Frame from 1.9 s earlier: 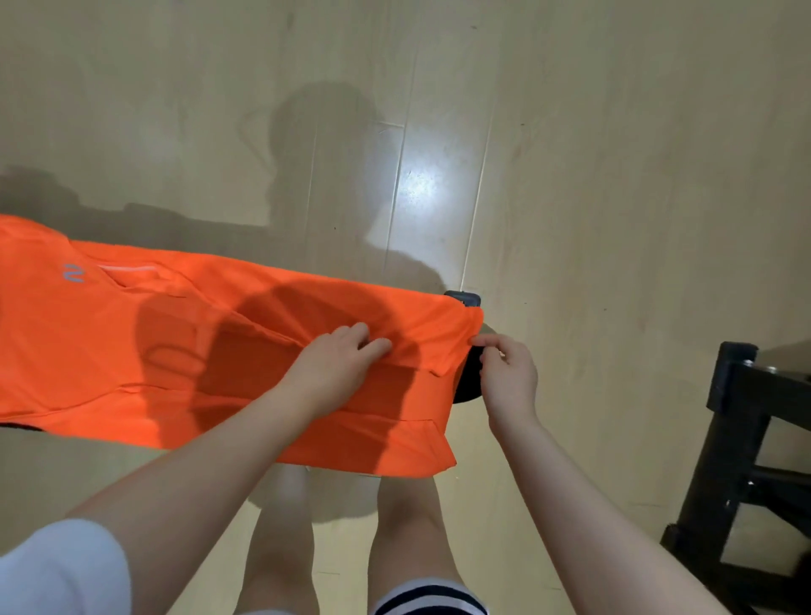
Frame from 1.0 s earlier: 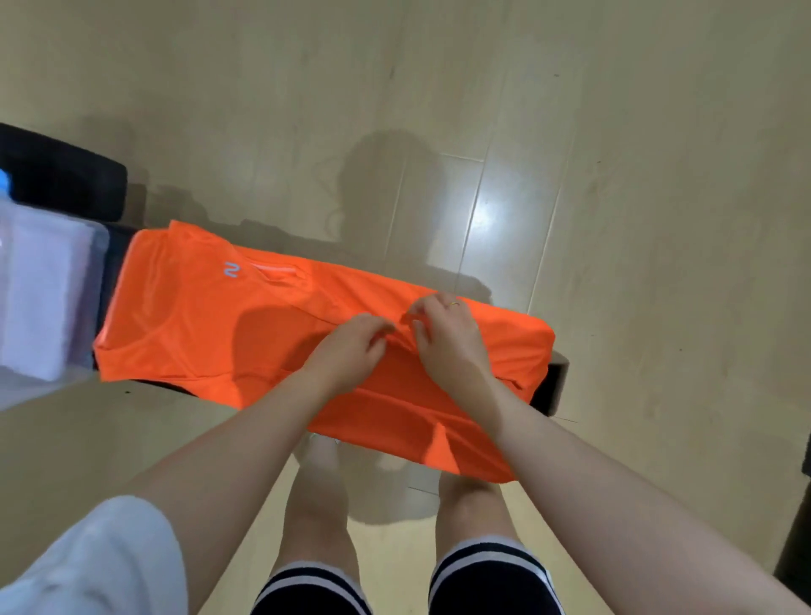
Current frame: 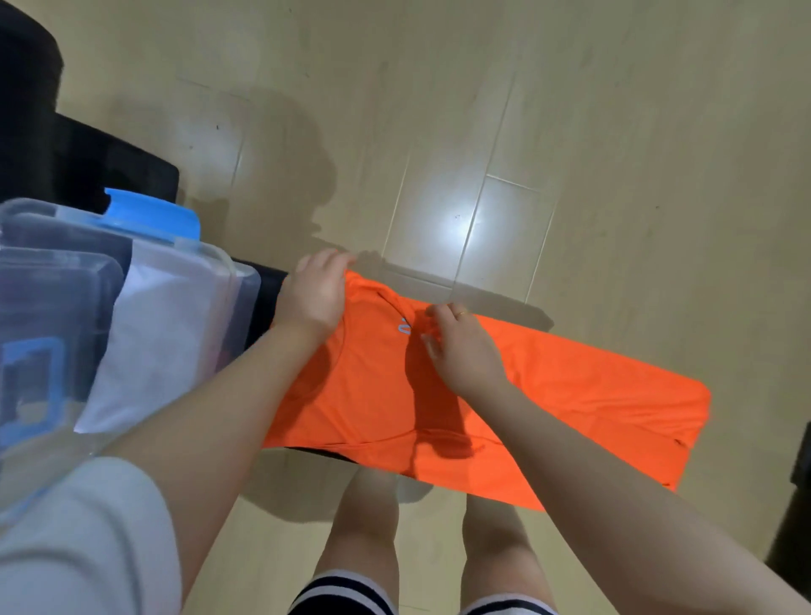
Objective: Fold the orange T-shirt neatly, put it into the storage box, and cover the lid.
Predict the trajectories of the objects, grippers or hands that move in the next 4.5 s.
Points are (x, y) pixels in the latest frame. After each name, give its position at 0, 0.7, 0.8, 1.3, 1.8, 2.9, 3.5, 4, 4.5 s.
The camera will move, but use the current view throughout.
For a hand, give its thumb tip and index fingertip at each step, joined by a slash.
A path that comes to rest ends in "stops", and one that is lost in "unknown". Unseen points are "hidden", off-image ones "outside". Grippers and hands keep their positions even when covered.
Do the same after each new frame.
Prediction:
orange T-shirt: (475, 399) (458, 394) (463, 397) (478, 403) (475, 399) (418, 405) (443, 414) (428, 427) (437, 416)
left hand: (338, 275)/(346, 257) (349, 284)/(351, 279) (341, 286)/(345, 283) (351, 319)/(337, 292) (306, 298)/(314, 300) (285, 321)/(277, 300) (247, 422)/(256, 432) (258, 410)/(262, 409) (270, 380)/(276, 389)
right hand: (425, 334)/(429, 317) (411, 323)/(406, 315) (413, 331)/(404, 321) (452, 329)/(455, 315) (454, 310)/(456, 295) (369, 297)/(366, 274) (335, 446)/(330, 417) (327, 313)/(321, 307) (315, 311)/(309, 298)

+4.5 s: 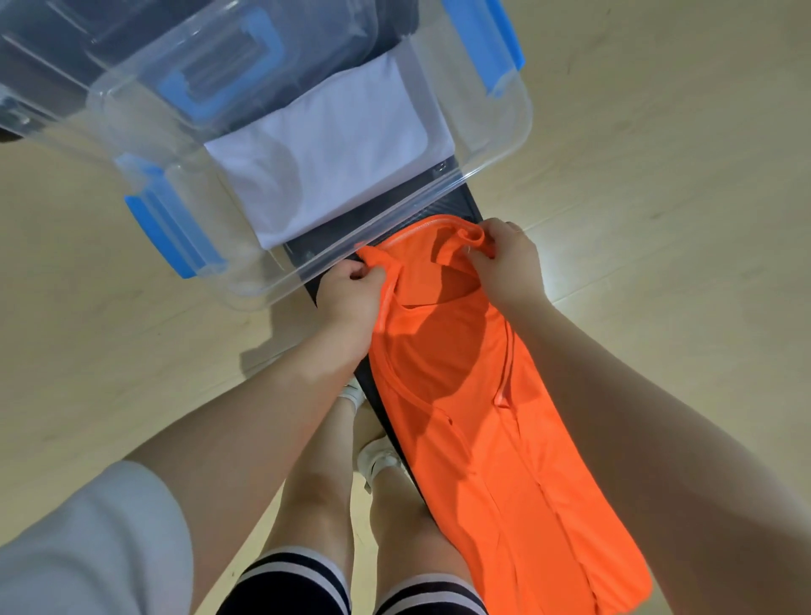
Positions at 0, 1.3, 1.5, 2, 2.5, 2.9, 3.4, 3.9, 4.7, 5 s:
orange T-shirt: (488, 425) (500, 521) (495, 485) (479, 458) (478, 430) (490, 451) (505, 496) (466, 409) (448, 380) (458, 375)
left hand: (382, 263)/(383, 274) (405, 449)/(405, 448) (454, 499)/(447, 498) (435, 500)/(417, 484) (472, 557)/(471, 564) (486, 597)/(477, 592) (454, 552)/(456, 567) (367, 396)/(369, 416) (364, 388)/(353, 382) (426, 456)/(403, 448)
right hand: (467, 248)/(469, 233) (578, 383)/(560, 379) (564, 420)/(575, 439) (569, 437)/(582, 439) (618, 529)/(621, 510) (622, 550)/(621, 541) (638, 509)/(632, 515) (531, 325)/(536, 336) (543, 357)/(565, 339) (567, 424)/(572, 423)

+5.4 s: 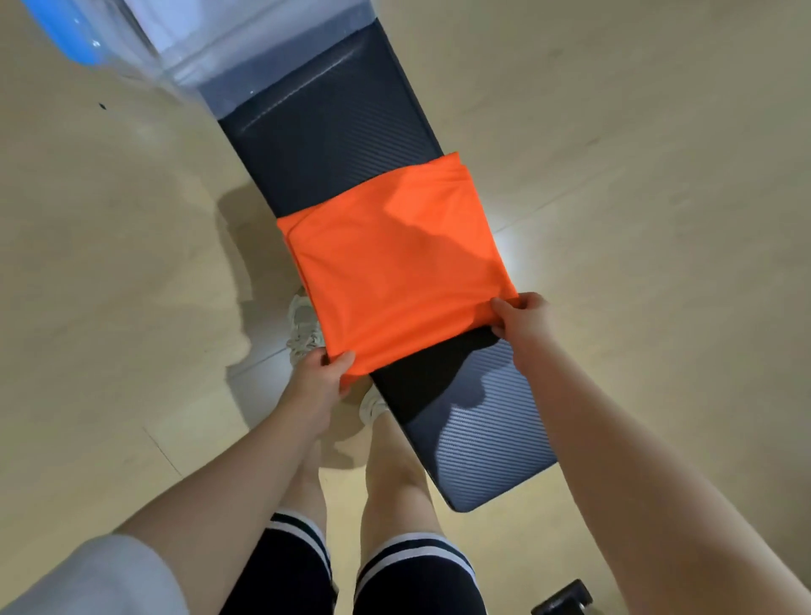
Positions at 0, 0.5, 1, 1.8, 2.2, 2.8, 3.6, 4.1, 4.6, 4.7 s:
orange T-shirt: (395, 264) (399, 269) (386, 253) (384, 254) (338, 233) outside outside outside stops
left hand: (353, 351)/(349, 346) (323, 304)/(330, 306) (297, 257)/(283, 230) (308, 262)/(310, 269) (263, 228)/(248, 216) outside outside outside unknown
right hand: (496, 301)/(502, 305) (488, 245)/(490, 245) (467, 204)/(476, 177) (464, 237)/(477, 234) (400, 214)/(408, 215) outside outside outside unknown

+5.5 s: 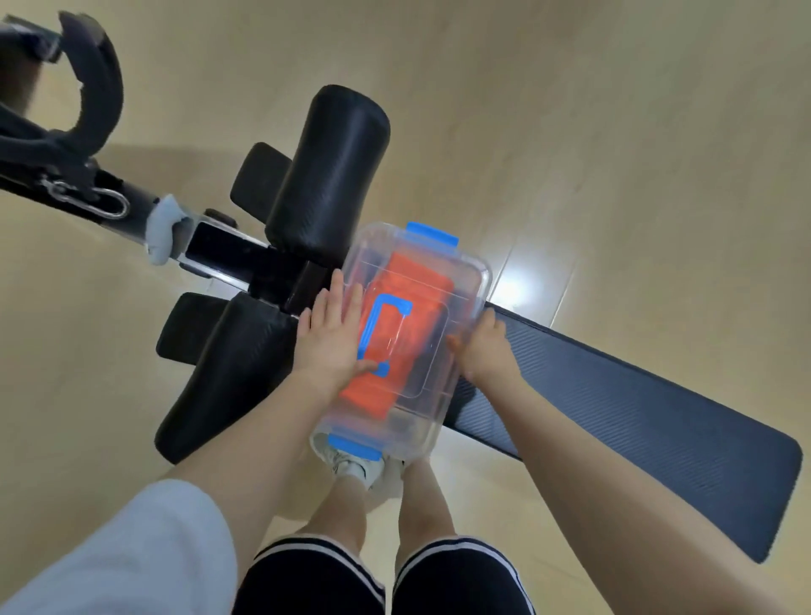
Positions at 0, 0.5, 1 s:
left hand: (380, 359)/(357, 280) (382, 356)/(368, 275) (343, 409)/(354, 425)
right hand: (448, 336)/(476, 321) (440, 260)/(442, 236) (455, 333)/(455, 282)

